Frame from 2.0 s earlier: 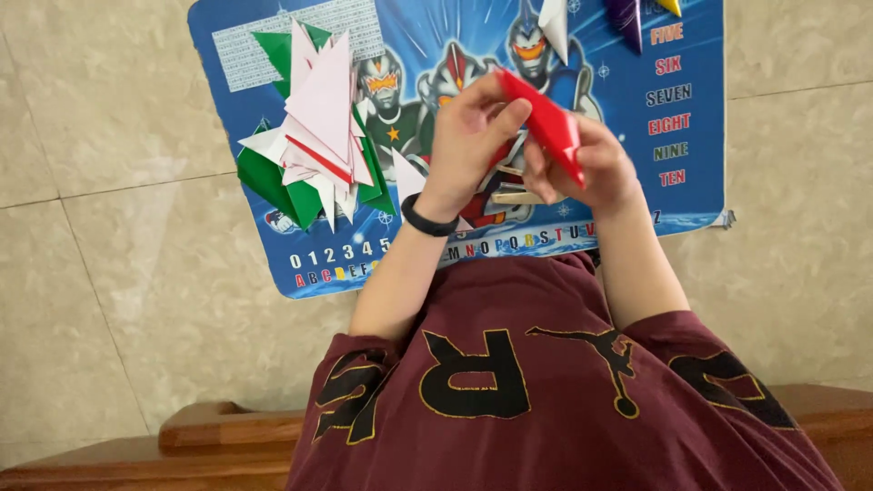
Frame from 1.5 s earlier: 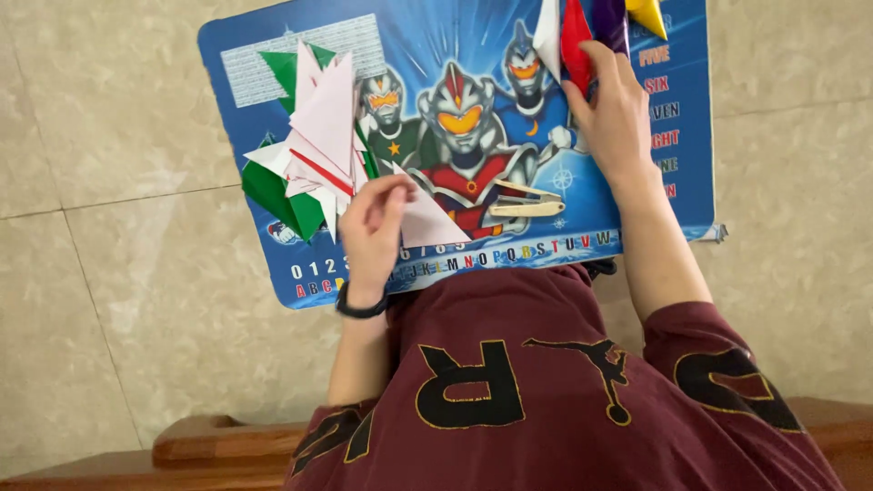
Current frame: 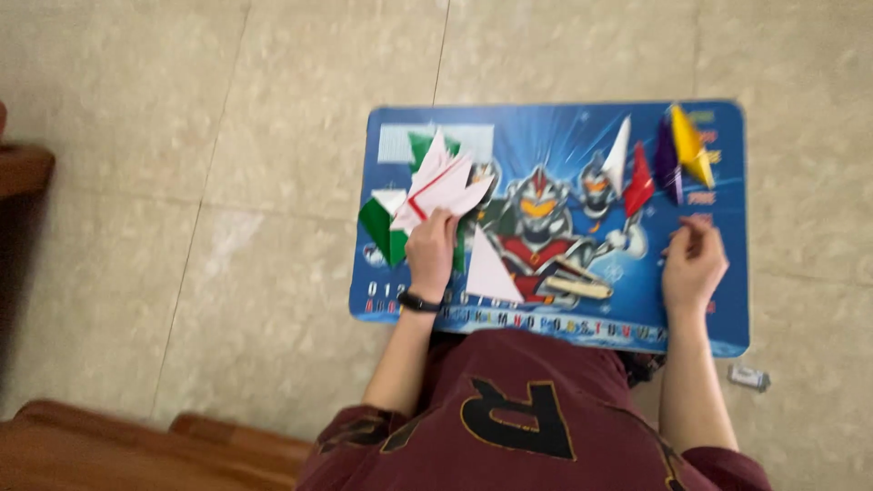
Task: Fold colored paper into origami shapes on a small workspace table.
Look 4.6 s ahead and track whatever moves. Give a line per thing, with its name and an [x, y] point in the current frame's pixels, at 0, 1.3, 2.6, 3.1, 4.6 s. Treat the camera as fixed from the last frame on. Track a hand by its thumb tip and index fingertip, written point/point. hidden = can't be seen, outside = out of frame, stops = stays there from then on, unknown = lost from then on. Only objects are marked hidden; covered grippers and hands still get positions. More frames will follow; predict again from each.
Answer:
red paper triangle: hidden hidden [464, 213] [461, 200] [569, 235]
red and white paper triangle: hidden [492, 229] [523, 259] [480, 231] [501, 215]
left hand: [457, 217]/[451, 219] [485, 250]/[484, 252] [466, 228]/[460, 221] [463, 217]/[455, 215] [582, 236]/[573, 220]
right hand: [686, 228]/[682, 221] [501, 272]/[491, 234] [556, 256]/[556, 235] [515, 260]/[501, 247] [587, 234]/[588, 221]

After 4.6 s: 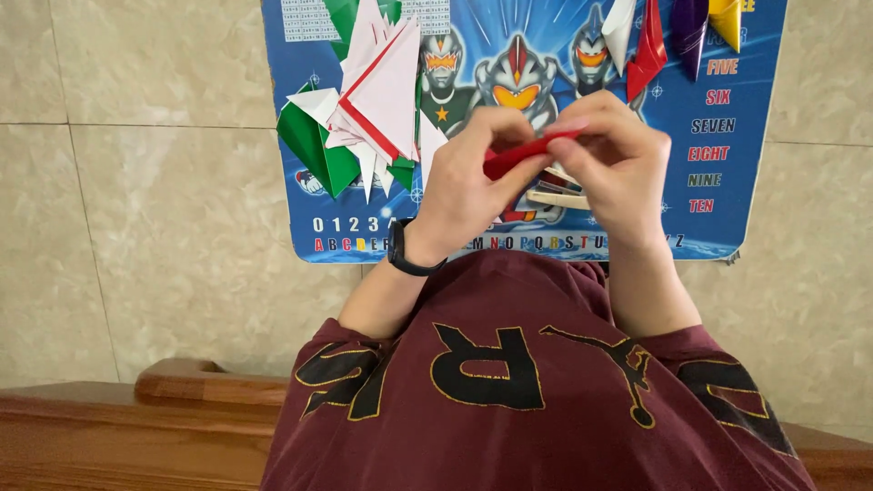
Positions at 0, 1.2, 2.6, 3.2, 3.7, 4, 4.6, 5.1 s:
red paper triangle: [529, 153] [539, 161] [551, 154] [549, 151] [519, 175] [467, 100] [524, 117] [517, 129]
left hand: [546, 159]/[536, 135] [541, 164]/[533, 152] [549, 161]/[540, 149] [536, 154]/[532, 145] [543, 122]/[545, 118] [449, 45]/[451, 40] [479, 99]/[487, 105] [500, 171]/[511, 146]
right hand: [551, 148]/[554, 129] [581, 116]/[574, 115] [613, 93]/[602, 88] [601, 99]/[592, 100] [546, 131]/[546, 127] [540, 157]/[539, 153] [539, 143]/[552, 133] [523, 180]/[535, 141]

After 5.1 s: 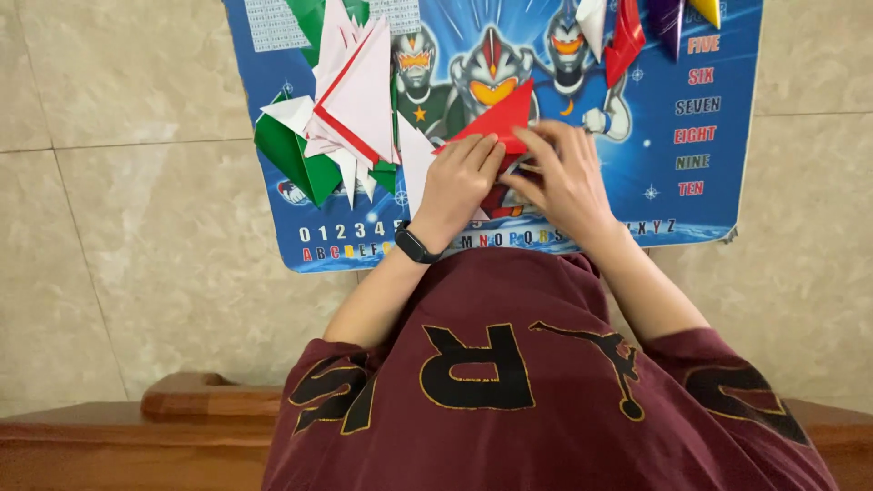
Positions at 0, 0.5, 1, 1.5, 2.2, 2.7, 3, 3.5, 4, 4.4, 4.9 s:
red paper triangle: [499, 123] [516, 127] [516, 136] [527, 127] [527, 125] [521, 121] [517, 110] [506, 107] [500, 115] [497, 122] [496, 136]
left hand: [486, 166]/[496, 140] [500, 168]/[506, 148] [504, 142]/[501, 132] [503, 130]/[500, 127] [504, 127]/[497, 126] [493, 122]/[487, 120] [498, 114]/[489, 101] [487, 154]/[490, 117] [499, 160]/[480, 110] [493, 177]/[485, 137] [499, 192]/[492, 146]
right hand: [509, 173]/[516, 133] [544, 173]/[559, 132] [528, 133]/[529, 124] [528, 168]/[532, 135] [531, 167]/[531, 131] [513, 163]/[515, 121] [512, 150]/[518, 114] [511, 146]/[513, 103] [508, 154]/[510, 106] [510, 163]/[507, 114] [513, 173]/[509, 127]

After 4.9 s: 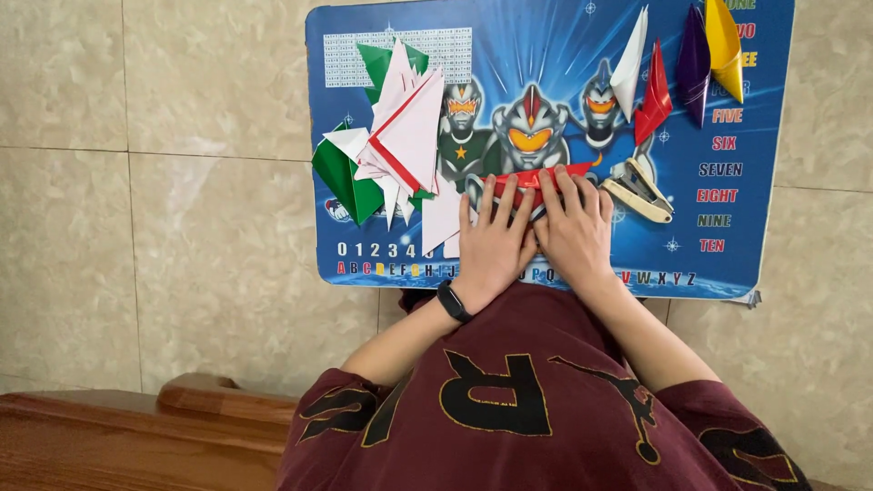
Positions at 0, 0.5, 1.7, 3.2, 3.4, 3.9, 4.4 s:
left hand: [530, 231]/[528, 188] [528, 229]/[525, 182] [504, 229]/[484, 188] [534, 216]/[536, 172] [529, 217]/[530, 168] [528, 212]/[524, 171] [524, 205]/[530, 178]
right hand: [545, 215]/[546, 174] [542, 213]/[545, 171] [556, 226]/[560, 193] [539, 221]/[552, 183] [541, 226]/[554, 188] [544, 227]/[555, 188] [553, 230]/[564, 194]

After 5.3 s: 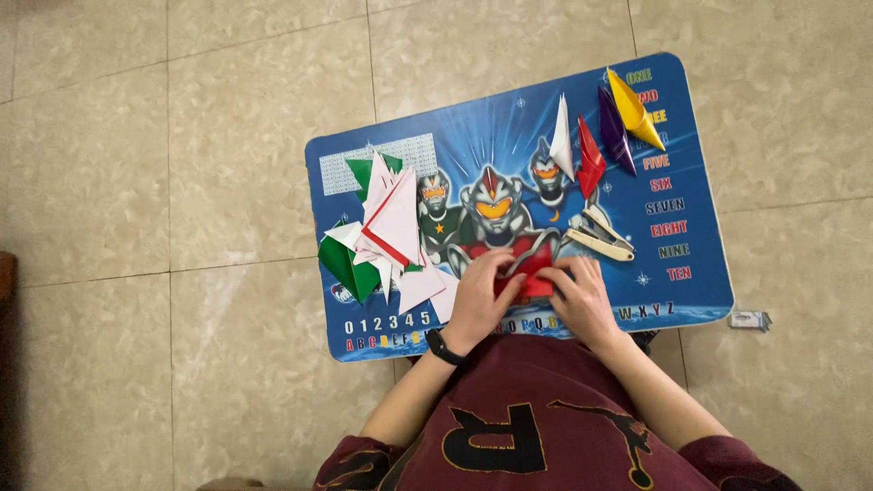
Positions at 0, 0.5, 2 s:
red paper triangle: [529, 274] [529, 274] [324, 268]
left hand: [521, 276]/[510, 260] [514, 282]/[513, 256] [330, 274]/[336, 268]
right hand: [553, 288]/[544, 271] [547, 291]/[546, 273] [690, 197]/[690, 202]

